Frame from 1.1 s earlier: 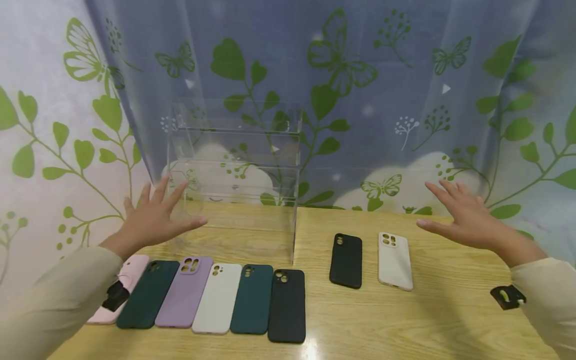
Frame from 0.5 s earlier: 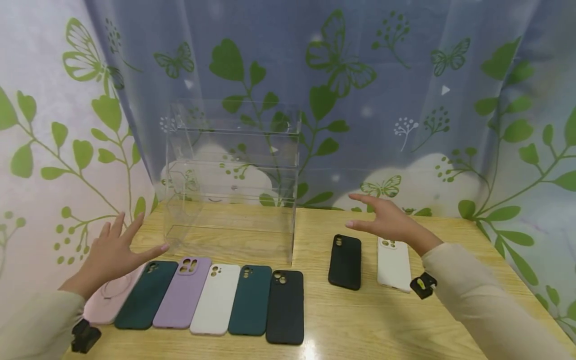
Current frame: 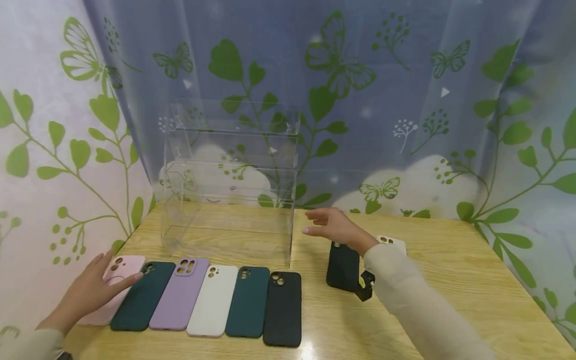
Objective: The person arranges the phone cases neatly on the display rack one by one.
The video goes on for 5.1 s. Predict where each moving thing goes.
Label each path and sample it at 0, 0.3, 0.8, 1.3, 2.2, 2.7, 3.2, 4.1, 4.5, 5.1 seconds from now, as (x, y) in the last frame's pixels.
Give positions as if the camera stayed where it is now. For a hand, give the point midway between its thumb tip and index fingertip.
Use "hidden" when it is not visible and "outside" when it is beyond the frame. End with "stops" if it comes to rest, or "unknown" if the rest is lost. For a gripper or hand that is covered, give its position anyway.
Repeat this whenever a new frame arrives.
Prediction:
pink phone case with ring stand: (114, 286) (116, 288) (117, 288) (117, 287) (115, 287) (111, 288) (115, 285) (134, 264) (127, 267) (126, 268)
left hand: (133, 255) (131, 264) (131, 269) (131, 271) (126, 270) (116, 263) (124, 258) (126, 249) (123, 250) (118, 250)
right hand: (304, 219) (295, 219) (291, 219) stops

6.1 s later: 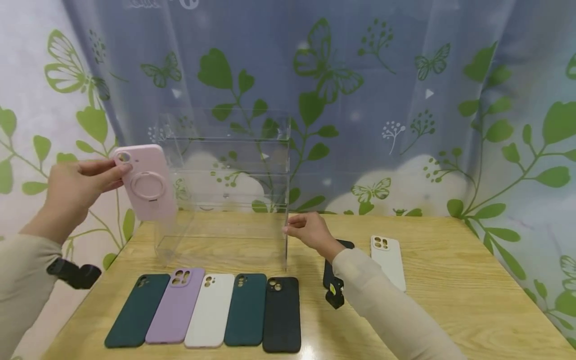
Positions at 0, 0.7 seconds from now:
pink phone case with ring stand: (147, 183) (179, 98)
left hand: (137, 166) (170, 77)

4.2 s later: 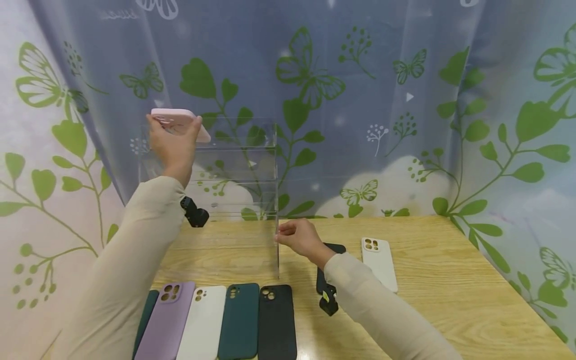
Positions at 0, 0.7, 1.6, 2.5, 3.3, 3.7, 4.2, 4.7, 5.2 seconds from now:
pink phone case with ring stand: (182, 124) (178, 114) (186, 115) (187, 109) stops
dark green phone case: (147, 316) (147, 316) (147, 316) (147, 316) (147, 316) (147, 316) (147, 316) (147, 316) (116, 334)
left hand: (178, 117) (171, 99) (181, 91) (206, 118) (199, 127) (168, 150) (132, 223) (134, 287) (141, 298)

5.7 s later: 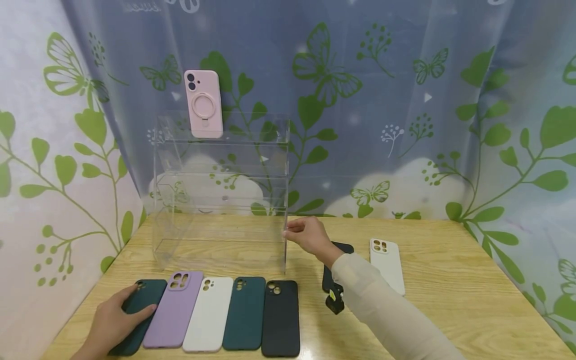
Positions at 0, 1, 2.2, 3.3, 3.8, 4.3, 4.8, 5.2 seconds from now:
dark green phone case: (137, 317) (134, 318) (156, 280) (172, 237) (193, 176) (214, 118) (229, 82) (240, 75)
left hand: (154, 288) (156, 282) (162, 254) (178, 217) (196, 158) (217, 101) (233, 65) (241, 59)

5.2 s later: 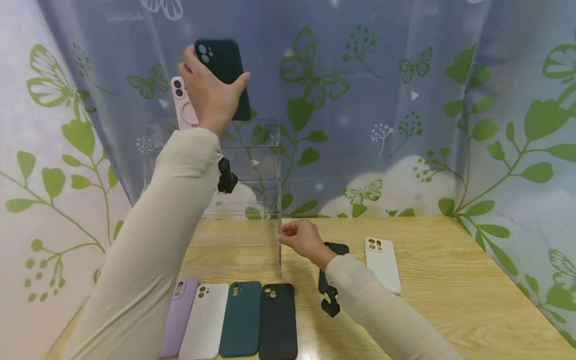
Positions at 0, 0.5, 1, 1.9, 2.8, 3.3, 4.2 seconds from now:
dark green phone case: (225, 80) (228, 103) (228, 110) (233, 114) stops
left hand: (226, 64) (228, 89) (230, 99) (229, 95) (251, 121) (249, 122) (190, 205)

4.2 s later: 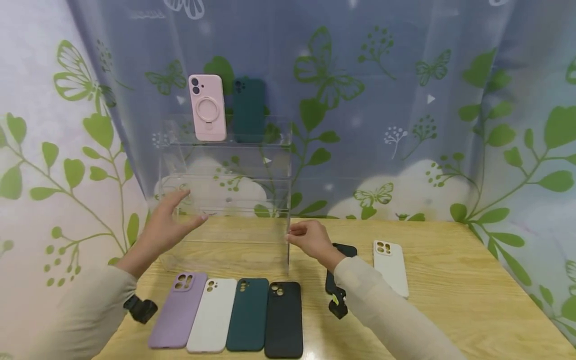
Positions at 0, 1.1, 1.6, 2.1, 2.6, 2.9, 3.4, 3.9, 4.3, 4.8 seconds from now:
purple phone case: (178, 310) (178, 310) (177, 311) (178, 314) (174, 314) (169, 312) (160, 260) (168, 188) (185, 150) (198, 123)
left hand: (203, 201) (189, 277) (192, 277) (190, 277) (180, 278) (172, 275) (157, 225) (161, 159) (175, 124) (184, 105)

